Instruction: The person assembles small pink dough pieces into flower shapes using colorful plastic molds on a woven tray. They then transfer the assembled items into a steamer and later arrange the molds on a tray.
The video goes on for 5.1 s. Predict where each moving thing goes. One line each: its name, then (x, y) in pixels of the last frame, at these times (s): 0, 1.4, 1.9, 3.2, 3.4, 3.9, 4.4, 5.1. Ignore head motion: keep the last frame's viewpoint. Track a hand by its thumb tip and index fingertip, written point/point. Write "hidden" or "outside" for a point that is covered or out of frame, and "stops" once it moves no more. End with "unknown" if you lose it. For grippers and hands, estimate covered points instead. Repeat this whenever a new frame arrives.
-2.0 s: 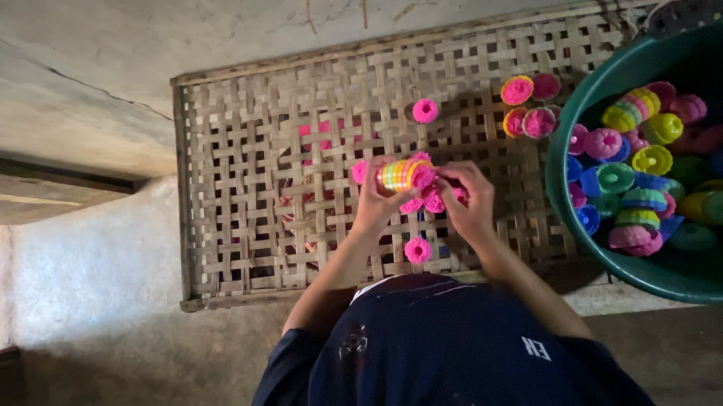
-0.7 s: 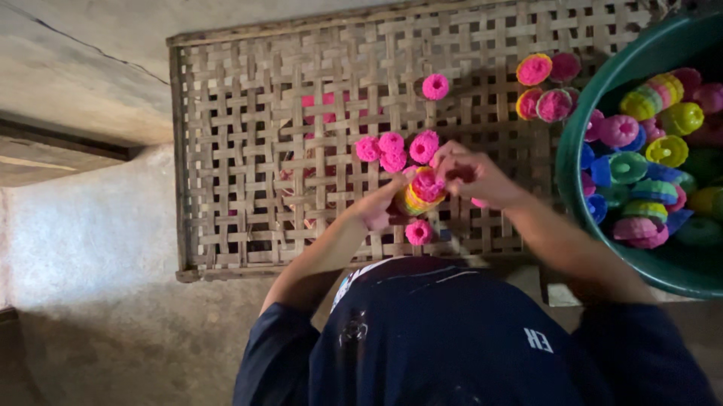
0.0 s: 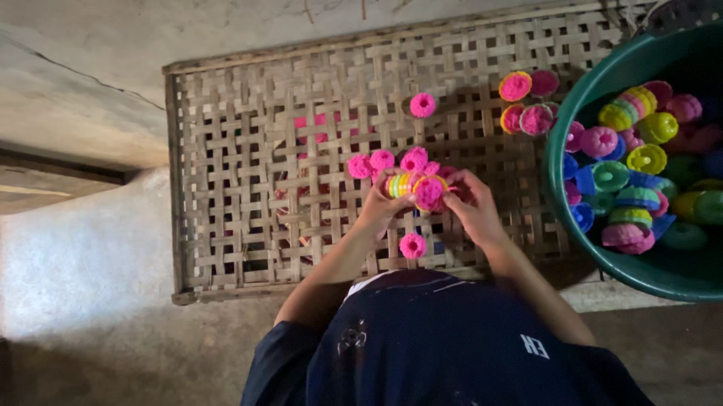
rainbow stack of plastic molds: (400, 186) (412, 163) (409, 167) (535, 170) (631, 175) (599, 172) stops
yellow plastic mold: (430, 193) (478, 140) (506, 124) (573, 182) (700, 188) (697, 148) stops
yellow plastic mold: (515, 86) (515, 86) (515, 86) (515, 86) (515, 86) (515, 86) (533, 79) (505, 152)
left hand: (415, 196)/(405, 174) (390, 173)/(398, 157) (393, 173)/(399, 157) (525, 195)/(511, 143) (553, 185)/(563, 141) (446, 140)/(456, 115) (429, 147)/(428, 127) (420, 149)/(445, 141)
right hand: (444, 194)/(444, 184) (473, 158)/(478, 124) (486, 146)/(504, 127) (519, 209)/(592, 169) (622, 199)/(701, 185) (509, 180)/(520, 160) (506, 86)/(550, 62) (504, 144)/(498, 137)

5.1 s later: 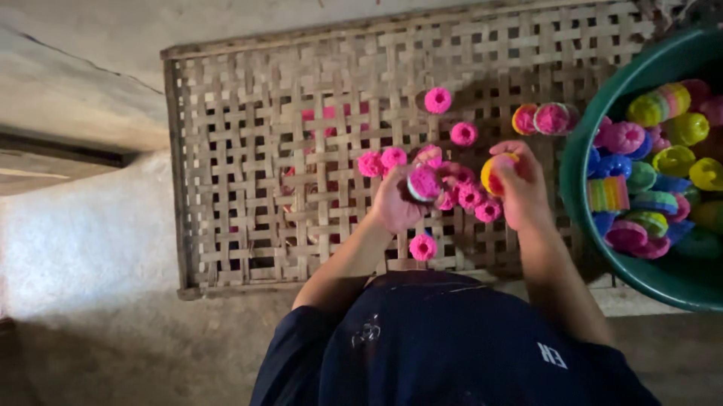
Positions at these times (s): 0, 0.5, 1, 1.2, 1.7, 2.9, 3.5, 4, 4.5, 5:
yellow plastic mold: (497, 174) (479, 165) (464, 170) (489, 150) (586, 139) stops
green plastic mold stack: (423, 184) (392, 185) (413, 171) (406, 160) (434, 189) (404, 184) (413, 189) (372, 165) (414, 183) (400, 179)
orange-yellow plastic mold: (524, 120) (524, 120) (524, 120) (524, 120) (524, 120) (474, 139) (473, 119) (465, 120) (406, 183) (405, 189)
left hand: (411, 163)/(437, 154) (408, 202)/(392, 173) (419, 192)/(411, 165) (411, 188)/(399, 159) (409, 198)/(428, 170) (405, 186)/(410, 166) (407, 187)/(418, 170) (380, 174)/(373, 156) (394, 173)/(417, 160) (399, 169)/(408, 160)
right hand: (498, 160)/(492, 151) (471, 171)/(495, 137) (462, 172)/(483, 145) (474, 176)/(508, 153) (501, 180)/(515, 160) (462, 150)/(466, 121) (423, 210)/(419, 198) (457, 124)/(461, 105) (416, 198)/(421, 154) (427, 177)/(428, 170)

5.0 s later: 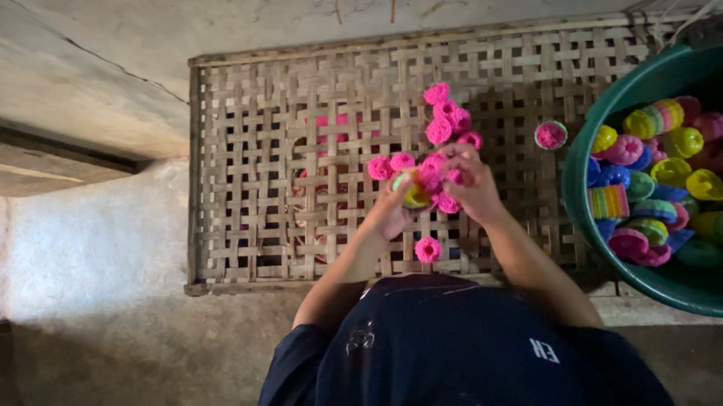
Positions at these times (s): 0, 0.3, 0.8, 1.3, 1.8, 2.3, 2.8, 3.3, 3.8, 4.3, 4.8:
green plastic mold stack: (409, 188) (384, 173) (413, 190) (409, 188) (408, 188) (600, 196) (555, 228) hidden hidden hidden hidden
orange-yellow plastic mold: (418, 194) (396, 170) (416, 188) (415, 185) (429, 188) hidden hidden hidden hidden hidden hidden
pale green plastic mold: (550, 135) (498, 157) (425, 188) (421, 186) hidden hidden hidden hidden hidden hidden hidden
pink dough flower: hidden hidden hidden hidden hidden hidden hidden (255, 184) (263, 181) (223, 94) (223, 88)
pink dough flower: hidden hidden hidden hidden hidden hidden hidden hidden (266, 143) (234, 90) (235, 84)
left hand: (413, 175)/(420, 167) (406, 184)/(381, 155) (409, 183)/(423, 168) (420, 192)/(425, 175) (442, 205)/(421, 160) (344, 181)/(335, 166) (337, 179)/(312, 160) (297, 189)/(290, 169) (294, 182)/(292, 164) (255, 101)/(252, 91) (257, 94)/(253, 89)
right hand: (439, 183)/(441, 176) (501, 130)/(513, 107) (428, 201)/(429, 154) (432, 203)/(432, 190) (452, 188)/(450, 172) (557, 191)/(627, 169) (357, 160)/(368, 158) (416, 200)/(420, 178) (331, 144)/(329, 127) (289, 87)/(294, 80) (291, 92)/(298, 89)

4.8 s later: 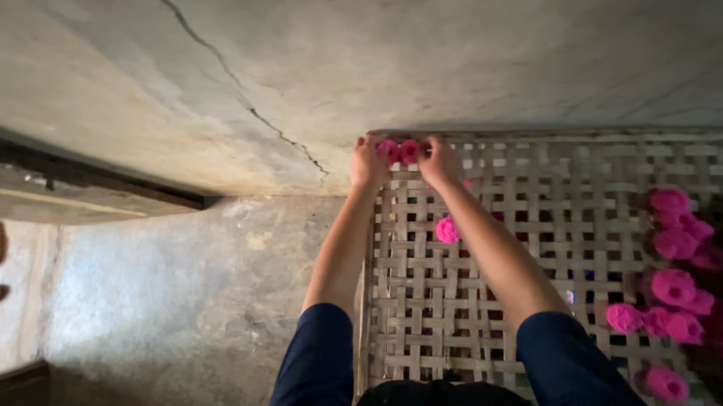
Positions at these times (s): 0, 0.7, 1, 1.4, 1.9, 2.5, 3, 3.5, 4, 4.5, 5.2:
pink dough flower: (448, 230) (418, 210) (393, 201) (399, 209) (369, 181) (369, 173) (388, 161) stops
pink dough flower: (669, 203) (606, 164) (547, 189) (546, 192) (405, 183) (393, 174) (410, 158) stops
pink dough flower: hidden hidden hidden hidden hidden hidden hidden (496, 209) (392, 217) (396, 188) (418, 181)
pink dough flower: hidden hidden hidden hidden hidden hidden (627, 178) (537, 224) (427, 225) (415, 189) (441, 180)
left hand: (385, 149)/(380, 143) (410, 210)/(406, 194) (398, 199)/(390, 186) (397, 198)/(392, 186) (371, 174)/(365, 170) (360, 176)/(356, 169) (446, 198)/(447, 186) (473, 194)/(477, 186) (390, 210)/(382, 198) (386, 179)/(380, 166) (443, 186)/(442, 170)
right hand: (416, 149)/(422, 146) (596, 169)/(604, 169) (544, 178)/(552, 177) (540, 190)/(550, 178) (419, 169)/(426, 162) (404, 172)/(415, 155) (590, 172)/(616, 164) (498, 202)/(488, 189) (422, 208)/(424, 198) (416, 169)/(425, 168) (589, 172)/(595, 161)

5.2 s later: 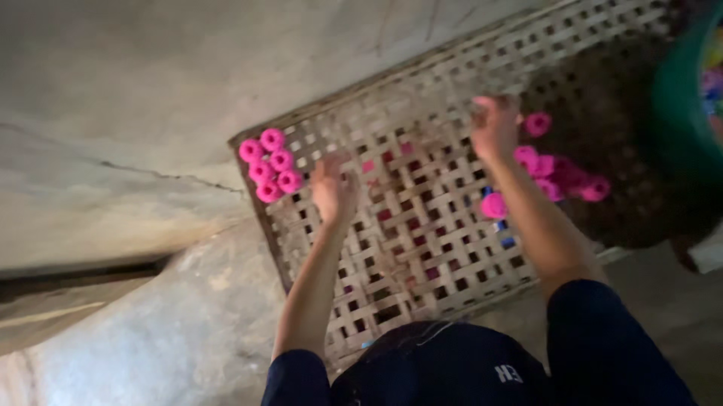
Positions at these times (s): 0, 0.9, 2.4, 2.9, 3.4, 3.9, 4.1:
pink dough flower: (538, 124) (378, 177) (343, 197) stops
pink dough flower: hidden hidden hidden (490, 179) (457, 186) (425, 192) (424, 202)
pink dough flower: hidden (530, 170) (522, 160) (494, 177) (465, 184) (437, 191) (434, 200)
pink dough flower: (494, 205) (494, 205) hidden (368, 233) (416, 191) (413, 235) (413, 235)
left hand: (348, 175)/(341, 160) (336, 187)/(327, 174) (482, 206)/(471, 187) (363, 238)/(359, 226) (408, 197)/(399, 181) (423, 193)/(424, 177) (411, 202)/(416, 186)
right hand: (477, 116)/(479, 104) (396, 154)/(398, 144) (514, 165)/(515, 153) (490, 179)/(489, 169) (441, 178)/(442, 159) (442, 182)/(435, 177) (446, 190)/(436, 182)

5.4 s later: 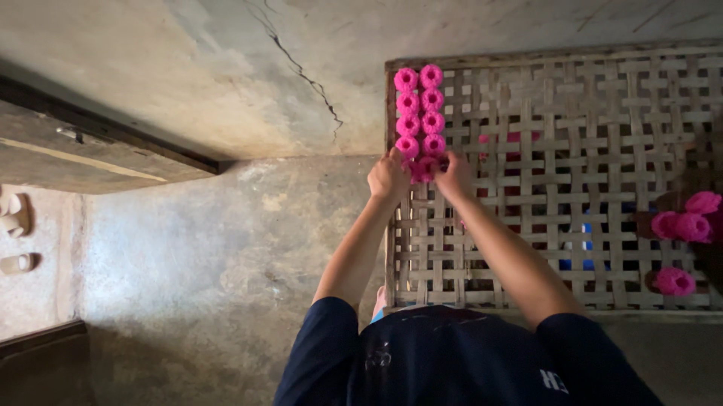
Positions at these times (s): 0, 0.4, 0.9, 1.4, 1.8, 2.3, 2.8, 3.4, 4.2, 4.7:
pink dough flower: (477, 213) (477, 213) (405, 192) (400, 189) (428, 199) stops
pink dough flower: (667, 226) (667, 226) (667, 226) (667, 226) (667, 226) (667, 226) (605, 229) (415, 230) (423, 211) (423, 208)
pink dough flower: (692, 227) (692, 227) (692, 227) (692, 227) (692, 227) outside (716, 255) (487, 231) (441, 249) (441, 242)
left hand: (406, 164)/(401, 154) (395, 167)/(397, 160) (390, 196)/(389, 190) (400, 141)/(395, 131) (386, 151)/(388, 133) (542, 218)/(549, 201) (588, 228)/(581, 216) (409, 236)/(406, 216) (421, 209)/(411, 201) (413, 229)/(410, 218)
right hand: (431, 161)/(439, 155) (473, 187)/(474, 174) (413, 188)/(420, 180) (411, 186)/(414, 184) (412, 197)/(411, 181) (661, 221)/(677, 213) (651, 239)/(666, 232) (473, 211)/(474, 201) (437, 233)/(439, 222) (431, 231)/(437, 218)

